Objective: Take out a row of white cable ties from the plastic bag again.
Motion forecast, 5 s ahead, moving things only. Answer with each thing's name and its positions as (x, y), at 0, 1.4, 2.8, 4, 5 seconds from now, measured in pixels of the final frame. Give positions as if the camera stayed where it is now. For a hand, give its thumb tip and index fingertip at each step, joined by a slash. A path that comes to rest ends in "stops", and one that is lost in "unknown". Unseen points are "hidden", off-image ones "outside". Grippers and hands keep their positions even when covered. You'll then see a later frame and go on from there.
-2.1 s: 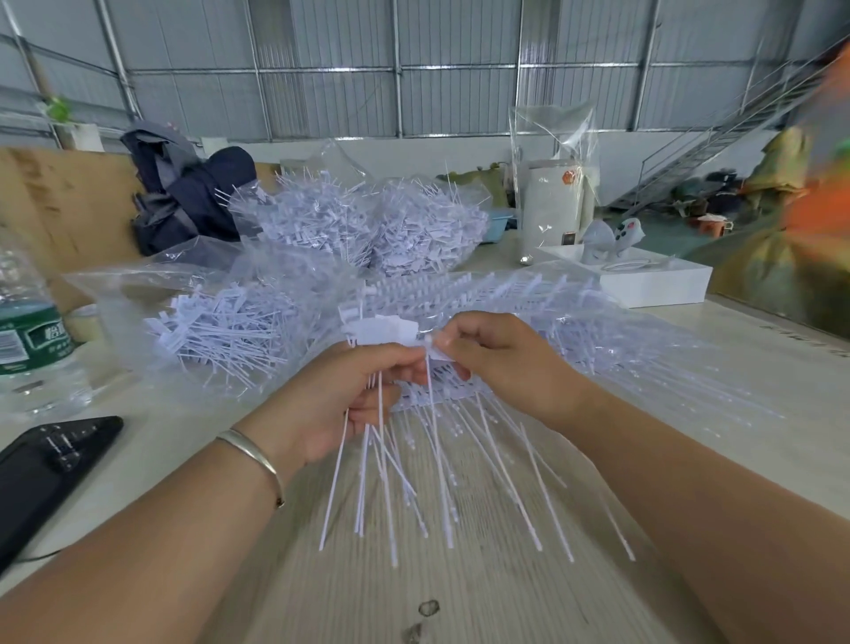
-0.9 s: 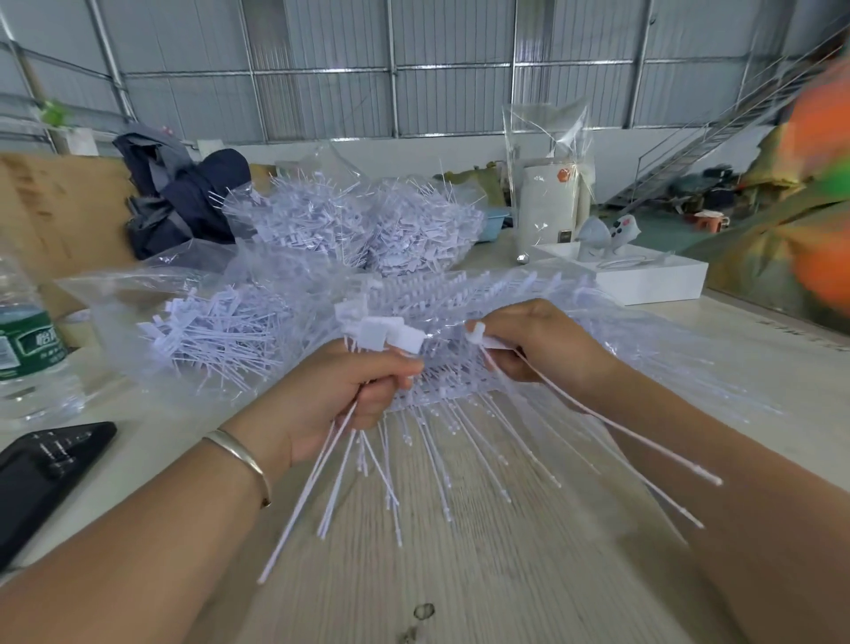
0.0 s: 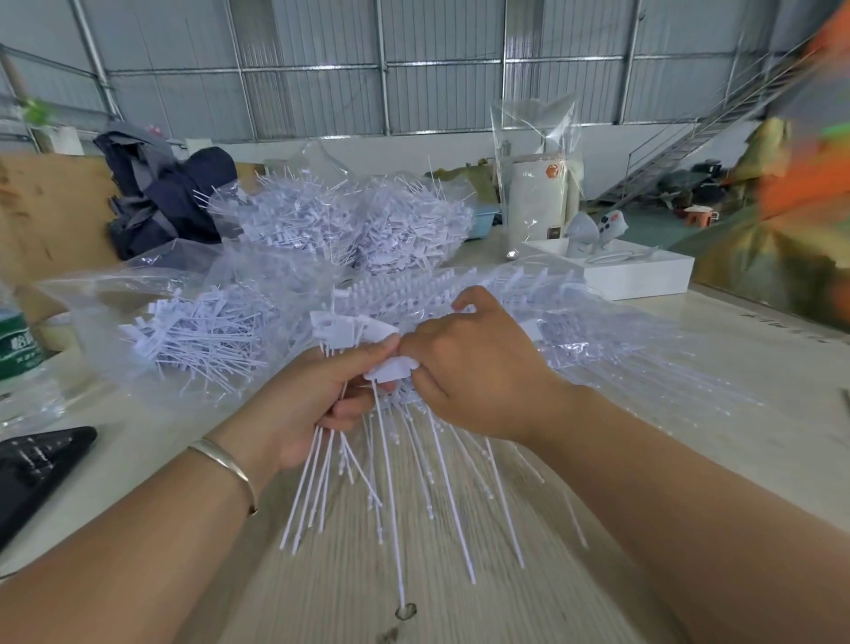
bunch of white cable ties: (340, 365) (357, 362) (352, 360) (360, 363) (350, 363)
short row of white cable ties: (432, 405) (467, 384) (436, 395) (458, 394) (459, 384)
left hand: (400, 339)/(403, 365) (410, 349)/(391, 390) (412, 335)/(392, 381) (412, 369)/(406, 373) (409, 355)/(402, 369)
right hand: (411, 351)/(405, 354) (419, 332)/(461, 364) (416, 341)/(422, 347) (413, 327)/(457, 366) (434, 309)/(470, 344)

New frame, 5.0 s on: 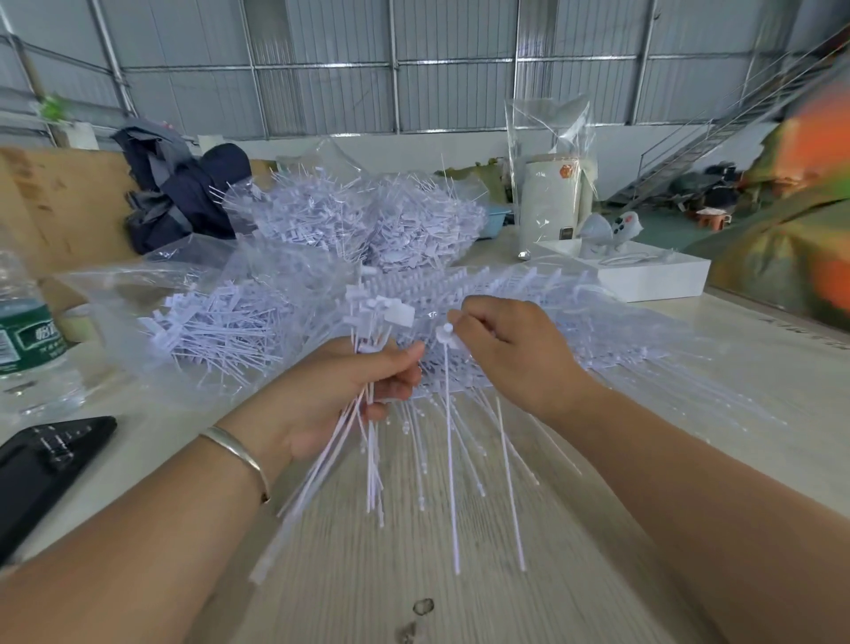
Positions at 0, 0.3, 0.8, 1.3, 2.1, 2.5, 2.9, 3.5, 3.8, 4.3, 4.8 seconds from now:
bunch of white cable ties: (369, 359) (374, 358) (371, 354) (376, 355) (378, 358) (348, 342) (381, 353) (380, 353) (355, 348) (363, 331) (329, 325)
short row of white cable ties: (475, 382) (453, 398) (437, 389) (452, 390) (479, 398) (489, 412) (462, 393) hidden hidden hidden hidden
left hand: (427, 352)/(420, 366) (433, 339)/(402, 376) (427, 343)/(411, 363) (430, 345)/(410, 375) (437, 384)/(424, 399) (392, 331)/(382, 357) (441, 333)/(445, 354) (450, 334)/(404, 373) (395, 304)/(389, 324) (392, 285)/(397, 325) (354, 275)/(349, 324)
right hand: (452, 307)/(488, 342) (446, 331)/(449, 350) (431, 324)/(444, 347) (441, 322)/(442, 332) (430, 327)/(472, 363) (423, 333)/(464, 368) (444, 292)/(473, 345) (440, 290)/(445, 319) (382, 345)/(382, 335) (378, 420)/(370, 417) (358, 396)/(378, 432)

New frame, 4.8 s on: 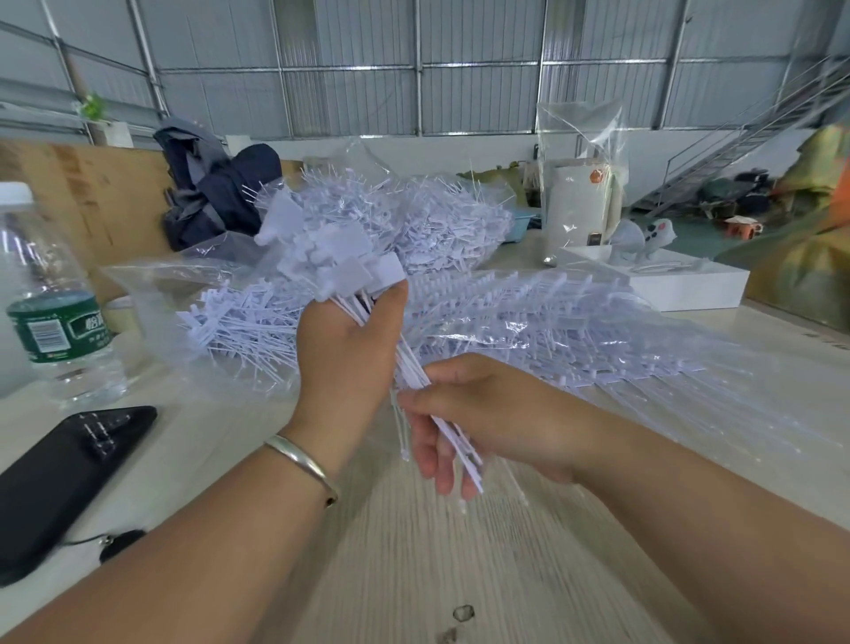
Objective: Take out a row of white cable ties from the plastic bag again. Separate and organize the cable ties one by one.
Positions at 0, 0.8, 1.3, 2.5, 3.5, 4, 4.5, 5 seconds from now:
bunch of white cable ties: (372, 325) (258, 240) (241, 273) hidden hidden hidden hidden hidden
long row of white cable ties: hidden hidden hidden (505, 405) (554, 438) (595, 469) (600, 382) (546, 320)
left hand: (396, 277)/(390, 325) (245, 294)/(303, 322) (265, 304)/(313, 333) (400, 383)/(399, 339) (452, 385)/(454, 330) (461, 409)/(450, 361) (435, 404)/(441, 370) (398, 345)/(416, 330)
right hand: (399, 397)/(418, 435) (288, 256)/(321, 283) (244, 264)/(281, 282) (480, 392)/(482, 399) (485, 428)/(498, 419) (515, 493)/(498, 466) (504, 419)/(474, 394) (479, 321)/(455, 300)

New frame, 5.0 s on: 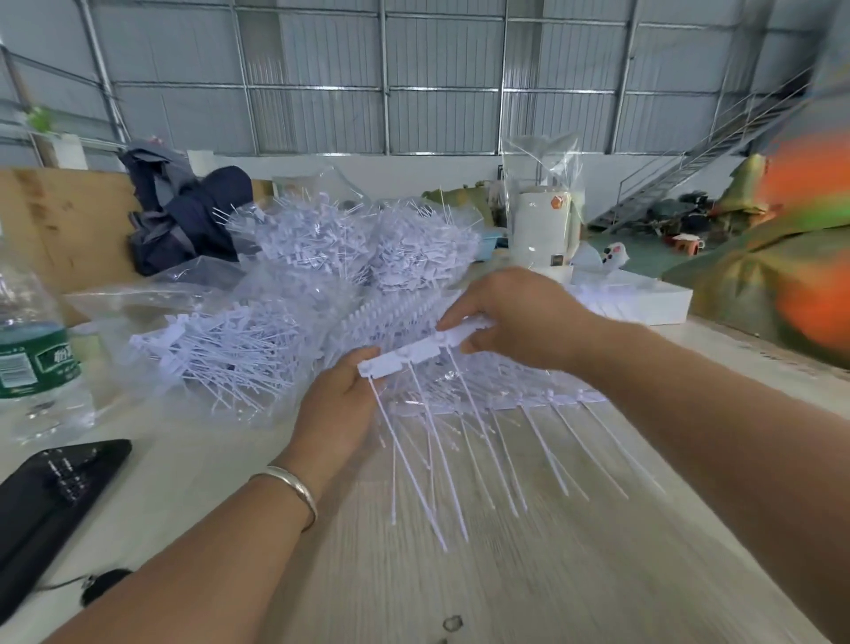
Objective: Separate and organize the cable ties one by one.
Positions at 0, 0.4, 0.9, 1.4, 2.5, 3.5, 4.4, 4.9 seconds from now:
long row of white cable ties: (518, 343) (531, 371) (540, 390) (549, 385) (544, 391) (553, 401) (556, 407) (572, 403)
small bunch of white cable ties: hidden hidden hidden (361, 442) (348, 439) (372, 431) (388, 430) (395, 430)
left hand: (380, 369)/(396, 353) (389, 355)/(376, 386) (407, 389)/(410, 393) (417, 404)/(403, 404) (411, 386)/(414, 401) (427, 409)/(415, 413) (411, 426)/(425, 428) (442, 433)/(426, 442)
right hand: (457, 345)/(434, 326) (462, 379)/(444, 361) (442, 374)/(438, 370) (452, 386)/(440, 379) (453, 370)/(449, 375) (471, 382)/(449, 387) (460, 398)/(455, 410) (480, 390)/(466, 406)

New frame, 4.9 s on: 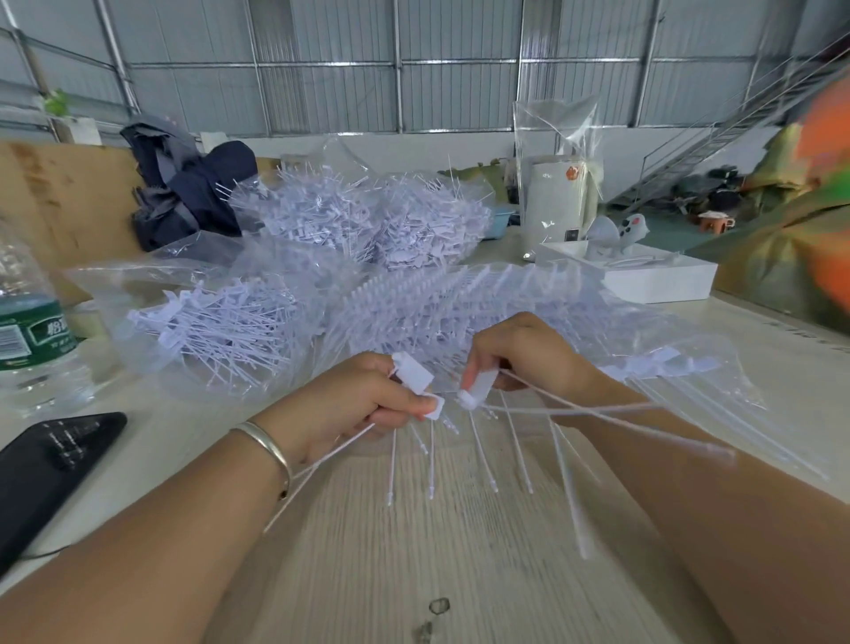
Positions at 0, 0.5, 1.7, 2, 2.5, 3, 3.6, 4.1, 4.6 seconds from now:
long row of white cable ties: (578, 378) (571, 366) (562, 382) (567, 381) (584, 378) (566, 368) (557, 369) (564, 377) (573, 378)
small bunch of white cable ties: (388, 405) (354, 396) (358, 399) (359, 397) (386, 410) (353, 384) (358, 388) (357, 390) (377, 394)
left hand: (438, 409)/(419, 418) (415, 344)/(398, 364) (418, 361)/(407, 377) (423, 364)/(410, 375) (418, 422)/(413, 425) (407, 338)/(396, 359) (426, 357)/(414, 373) (422, 368)/(409, 376) (442, 376)/(430, 376)
right hand: (480, 365)/(464, 382) (485, 335)/(481, 350) (444, 351)/(455, 359) (462, 360)/(451, 358) (483, 358)/(469, 369) (476, 351)/(466, 353) (459, 354)/(461, 344) (451, 362)/(446, 362) (479, 357)/(468, 367)

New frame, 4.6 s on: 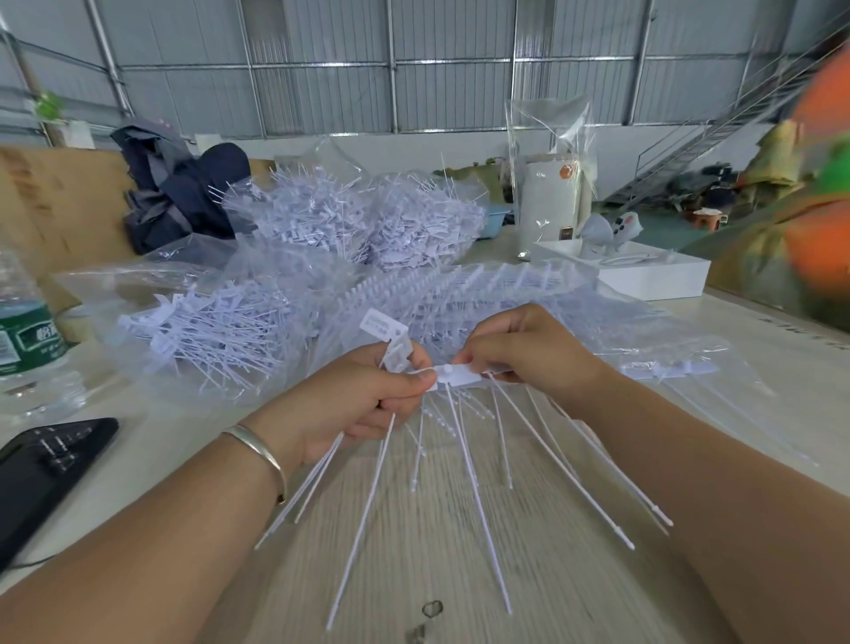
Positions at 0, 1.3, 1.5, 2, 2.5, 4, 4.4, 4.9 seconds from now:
long row of white cable ties: (564, 377) (546, 372) (540, 370) (539, 372) (547, 372) (539, 371) (533, 367) (530, 370)
small bunch of white cable ties: (369, 396) (356, 394) (340, 393) (336, 399) (347, 394) (364, 394) (350, 386) (350, 386)
left hand: (434, 376)/(422, 377) (415, 357)/(427, 370) (420, 354)/(417, 361) (401, 380)/(389, 379) (431, 363)/(403, 374) (405, 329)/(412, 375) (415, 361)/(404, 363) (413, 348)/(403, 378)
right hand: (471, 358)/(461, 367) (448, 368)/(441, 372) (440, 363)/(423, 364) (430, 360)/(458, 374) (445, 355)/(442, 357) (454, 363)/(427, 362) (454, 357)/(447, 356) (448, 383)/(444, 371)

